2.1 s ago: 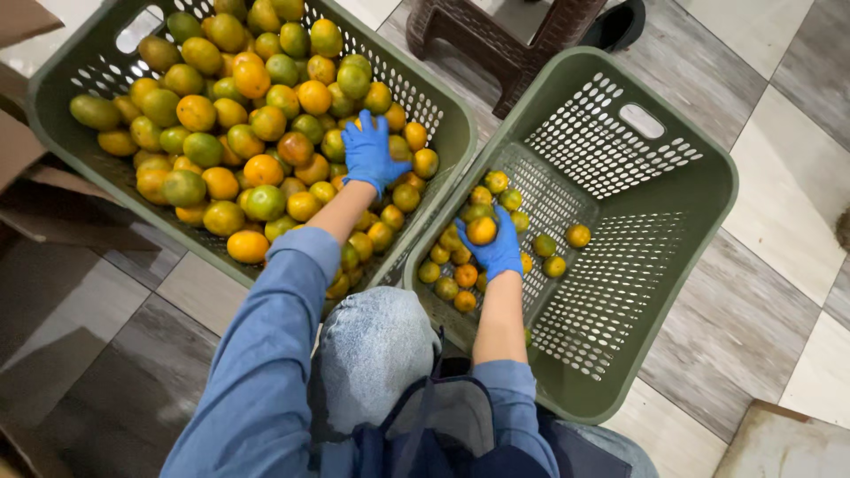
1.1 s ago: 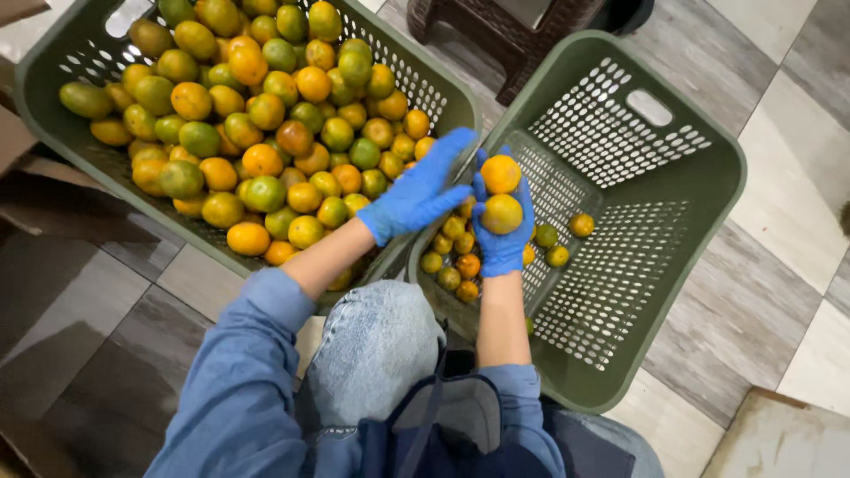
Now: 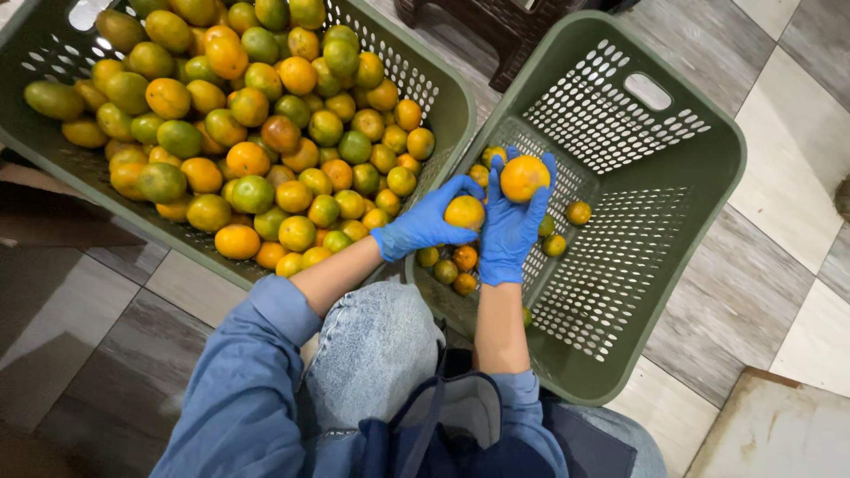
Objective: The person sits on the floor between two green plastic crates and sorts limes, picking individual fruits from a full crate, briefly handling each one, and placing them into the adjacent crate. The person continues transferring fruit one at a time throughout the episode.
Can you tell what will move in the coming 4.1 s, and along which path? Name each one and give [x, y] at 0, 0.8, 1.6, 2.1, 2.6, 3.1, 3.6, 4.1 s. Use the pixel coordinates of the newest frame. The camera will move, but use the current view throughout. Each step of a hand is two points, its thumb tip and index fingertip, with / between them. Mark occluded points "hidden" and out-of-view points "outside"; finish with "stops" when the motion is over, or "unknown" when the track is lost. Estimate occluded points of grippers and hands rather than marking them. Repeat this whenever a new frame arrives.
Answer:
golden yellow lime: [465, 214] [488, 218] hidden hidden hidden hidden hidden hidden
yellow-green lime: hidden hidden hidden hidden [412, 192] [448, 169] [463, 186] [466, 190]
yellow lime with green patches: hidden hidden hidden hidden [457, 177] [487, 165] [495, 166] [507, 168]
left hand: [478, 236]/[481, 199] [484, 260]/[494, 195] [383, 219]/[366, 194] [385, 216]/[380, 194] [430, 153]/[447, 180] [460, 187]/[458, 149] [461, 208]/[465, 163] [456, 217]/[456, 171]
right hand: [541, 189]/[547, 158] [519, 183]/[523, 169] [470, 179]/[475, 173] [495, 159]/[495, 151] [443, 182]/[457, 152] [513, 175]/[482, 152] [521, 178]/[515, 149] [531, 181]/[526, 151]

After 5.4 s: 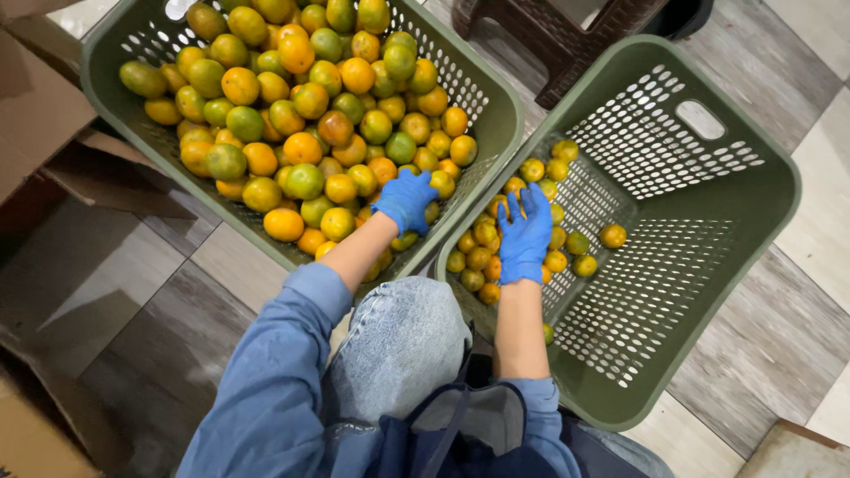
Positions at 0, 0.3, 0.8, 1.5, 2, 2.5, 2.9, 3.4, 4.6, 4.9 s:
light green lime: hidden [440, 174] [487, 209] hidden hidden hidden hidden hidden hidden hidden
yellow-green lime: hidden hidden hidden hidden [430, 188] [505, 229] [535, 221] hidden hidden hidden
small orange lime: hidden hidden hidden hidden hidden [522, 200] [564, 152] stops
left hand: [420, 232]/[429, 202] [446, 197]/[447, 156] [500, 234]/[506, 187] [424, 201]/[424, 197] [435, 207]/[434, 166] [508, 238]/[516, 182] [446, 167]/[441, 125] [390, 166]/[392, 147] [482, 190]/[476, 158] [478, 185]/[482, 168]
right hand: [540, 196]/[533, 186] [527, 183]/[517, 168] [549, 196]/[534, 175] [568, 209]/[574, 201] [542, 191]/[532, 179] [547, 195]/[526, 174] [560, 206]/[547, 192] [554, 193]/[545, 182] [530, 204]/[493, 191] [524, 204]/[489, 191]

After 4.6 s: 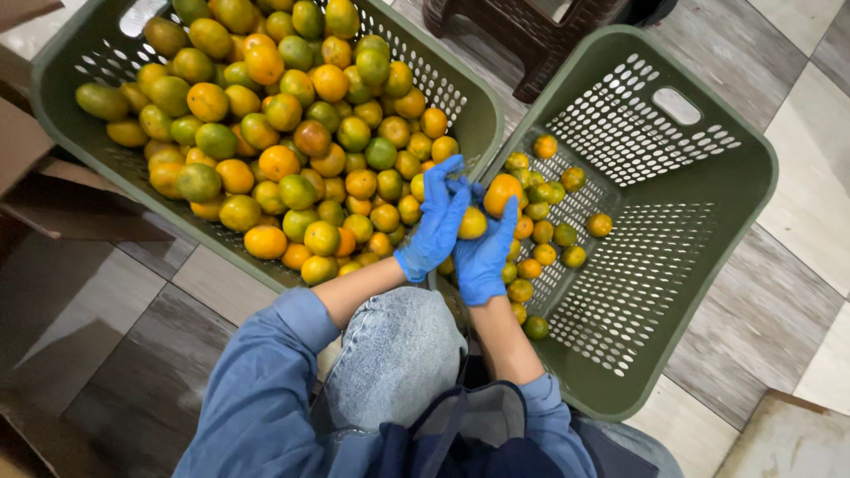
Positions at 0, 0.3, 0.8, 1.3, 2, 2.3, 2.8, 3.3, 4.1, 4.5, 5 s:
golden yellow lime: hidden hidden hidden hidden hidden hidden hidden [401, 196] [511, 194] hidden hidden
left hand: [464, 191]/[455, 158] [459, 186]/[462, 168] [435, 167]/[438, 158] [425, 202]/[421, 160] [420, 203]/[423, 169] [428, 198]/[425, 168] [417, 204]/[418, 174] [403, 219]/[414, 191] [321, 190]/[296, 141] [303, 178]/[291, 136] [302, 171]/[289, 135]
right hand: [512, 201]/[475, 190] [507, 200]/[471, 190] [520, 198]/[486, 190] [545, 191]/[541, 182] [515, 178]/[503, 166] [511, 175]/[497, 166] [503, 167]/[490, 161] [508, 168]/[494, 161] [535, 183]/[519, 170] [505, 169]/[495, 158] [493, 167]/[487, 157]

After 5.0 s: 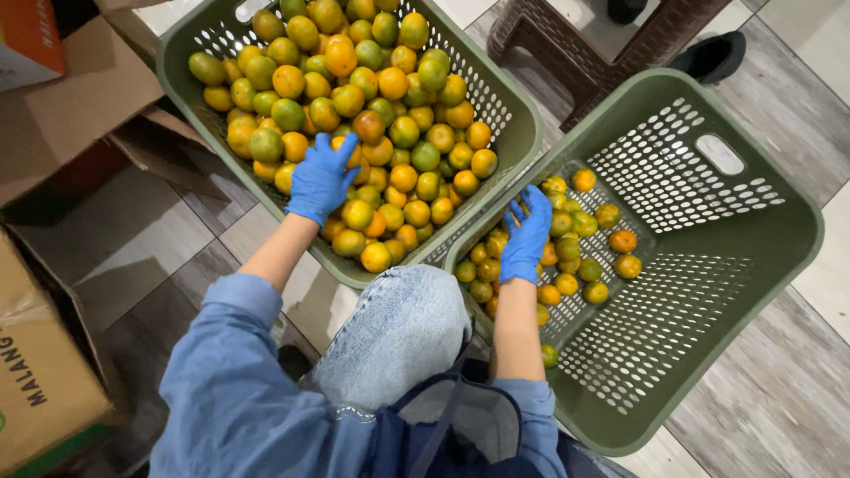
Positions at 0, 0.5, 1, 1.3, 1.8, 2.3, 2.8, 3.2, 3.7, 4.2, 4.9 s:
yellow-orange lime: hidden [499, 179] [564, 210] hidden hidden hidden hidden hidden hidden hidden hidden
green lime with yellow tinge: hidden [476, 215] [544, 225] hidden hidden hidden hidden hidden hidden hidden hidden
yellow lime: hidden hidden hidden hidden [456, 98] [541, 236] hidden hidden hidden hidden hidden
large yellow-green lime: hidden hidden hidden hidden hidden hidden hidden hidden [496, 174] [511, 175] [527, 207]
green lime: hidden hidden hidden hidden hidden hidden hidden hidden [525, 195] [522, 202] [560, 213]
left hand: [359, 171]/[354, 137] [482, 158]/[510, 170] [485, 122]/[463, 57] [451, 101]/[433, 55] [469, 110]/[457, 87] [482, 120]/[458, 79] [461, 144]/[472, 105] [465, 140]/[469, 102] [479, 143]/[523, 171] [491, 155]/[533, 174] [530, 233]/[537, 194]
right hand: [536, 198]/[531, 189] [523, 206]/[526, 174] [574, 218]/[557, 197] [569, 222]/[570, 216] [544, 208]/[552, 192] [571, 228]/[561, 208] [557, 222]/[552, 211] [553, 219]/[542, 205] [539, 215]/[559, 182] [499, 199]/[533, 172] [588, 221]/[558, 189]

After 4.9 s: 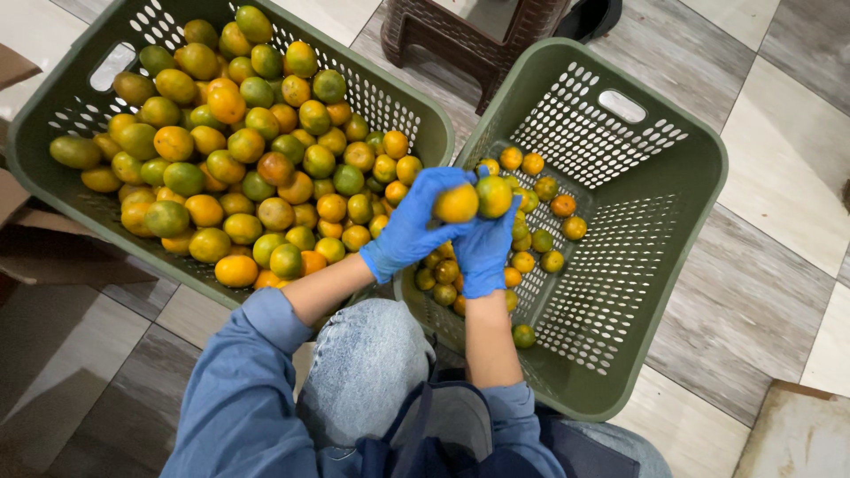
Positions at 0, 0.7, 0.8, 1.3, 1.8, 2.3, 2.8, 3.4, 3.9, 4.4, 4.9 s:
large yellow-green lime: [456, 203] [467, 199] [476, 191] [488, 165] [488, 165] hidden hidden hidden hidden hidden hidden
green lime: [493, 197] [479, 211] [487, 213] hidden hidden hidden hidden hidden hidden hidden hidden
yellow lime with green patches: hidden hidden hidden hidden hidden [421, 218] [445, 210] [478, 209] hidden hidden hidden
yellow-green lime: hidden hidden hidden hidden hidden [456, 194] [488, 197] [497, 208] hidden hidden hidden
yellow-orange lime: hidden hidden hidden hidden hidden hidden hidden hidden hidden [405, 210] [482, 201]
left hand: [466, 227]/[461, 189] [371, 181]/[354, 135] [350, 171]/[325, 120] [336, 181]/[329, 137] [336, 161]/[317, 130] [435, 175]/[459, 199] [454, 229]/[456, 199] [349, 160]/[318, 131] [342, 162]/[320, 132] [404, 161]/[427, 171] [481, 236]/[488, 181]
right hand: [520, 198]/[484, 174] [507, 207]/[492, 189] [521, 211]/[507, 204] [516, 197]/[495, 187] [502, 191]/[483, 183] [462, 205]/[471, 172] [517, 202]/[471, 173] [515, 209]/[499, 195] [504, 194]/[488, 183] [447, 200]/[458, 164] [507, 198]/[484, 176]

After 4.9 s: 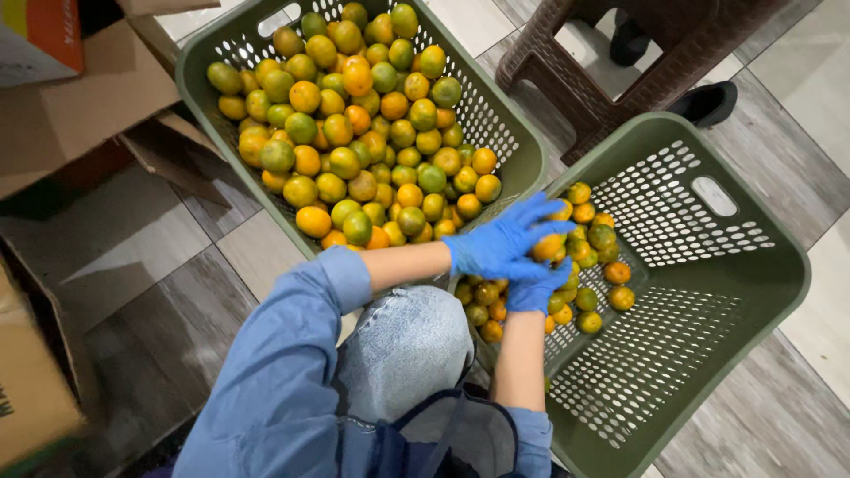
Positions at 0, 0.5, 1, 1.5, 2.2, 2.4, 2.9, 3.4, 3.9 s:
golden yellow lime: hidden hidden [409, 147] [514, 186] [536, 237] hidden hidden hidden hidden
yellow-green lime: hidden hidden [389, 177] [512, 226] [539, 254] [544, 260] hidden hidden hidden
left hand: [541, 275]/[567, 226] [365, 147]/[358, 110] [399, 133]/[419, 135] [511, 184]/[522, 181] [521, 220]/[539, 216] [536, 250]/[553, 222] [442, 202]/[425, 173] [463, 217]/[462, 188] [481, 216]/[463, 188]
right hand: [569, 251]/[552, 223] [578, 248]/[561, 227] [556, 234]/[540, 215] [485, 230]/[537, 218] [571, 259]/[554, 233] [567, 250]/[552, 232] [575, 253]/[565, 240] [559, 241]/[552, 231] [561, 237]/[547, 223]

